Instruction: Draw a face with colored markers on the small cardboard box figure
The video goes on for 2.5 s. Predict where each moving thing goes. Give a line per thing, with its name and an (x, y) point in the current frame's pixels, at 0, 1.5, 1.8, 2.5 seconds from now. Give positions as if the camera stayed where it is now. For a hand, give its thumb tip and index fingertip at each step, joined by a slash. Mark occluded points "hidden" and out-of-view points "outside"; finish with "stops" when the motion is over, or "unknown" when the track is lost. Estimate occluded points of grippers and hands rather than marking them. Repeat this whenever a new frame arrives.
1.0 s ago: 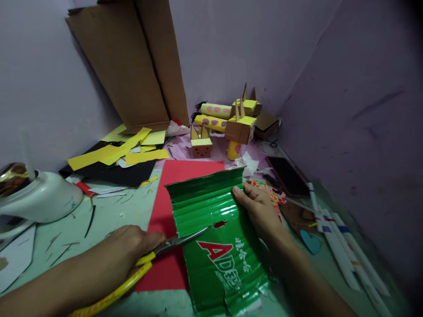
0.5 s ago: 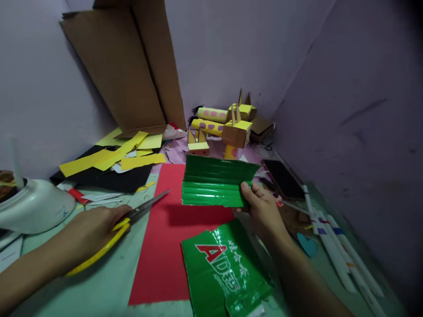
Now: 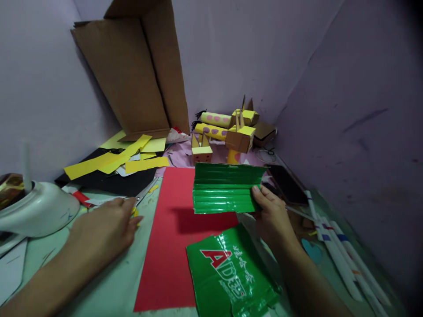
creased green cardboard strip: (226, 188) (241, 183) (238, 185) (224, 196)
red paper sheet: (182, 231) (198, 228) (200, 226) (130, 163)
right hand: (250, 185)/(244, 186) (255, 185)/(253, 184) (256, 186)/(252, 185) (243, 190)/(239, 192)

